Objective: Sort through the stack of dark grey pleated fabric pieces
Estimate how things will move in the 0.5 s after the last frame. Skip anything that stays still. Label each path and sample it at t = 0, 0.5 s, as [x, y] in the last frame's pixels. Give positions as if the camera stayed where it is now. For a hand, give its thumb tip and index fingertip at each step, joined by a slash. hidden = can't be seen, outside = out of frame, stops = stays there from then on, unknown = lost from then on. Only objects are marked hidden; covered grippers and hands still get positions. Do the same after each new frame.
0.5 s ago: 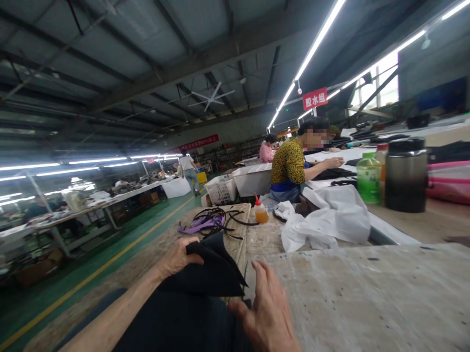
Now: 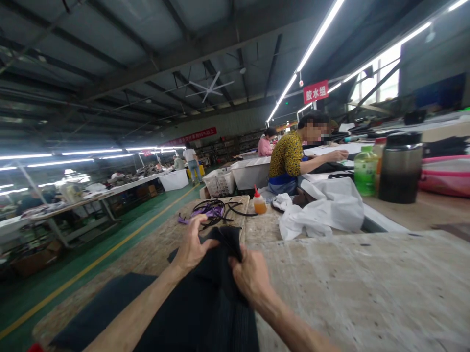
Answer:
dark grey fabric pieces: [222, 257] [227, 248]
left hand: [218, 239]/[212, 236] [208, 243]/[228, 245]
right hand: [233, 258]/[233, 256] [232, 230]/[233, 233]

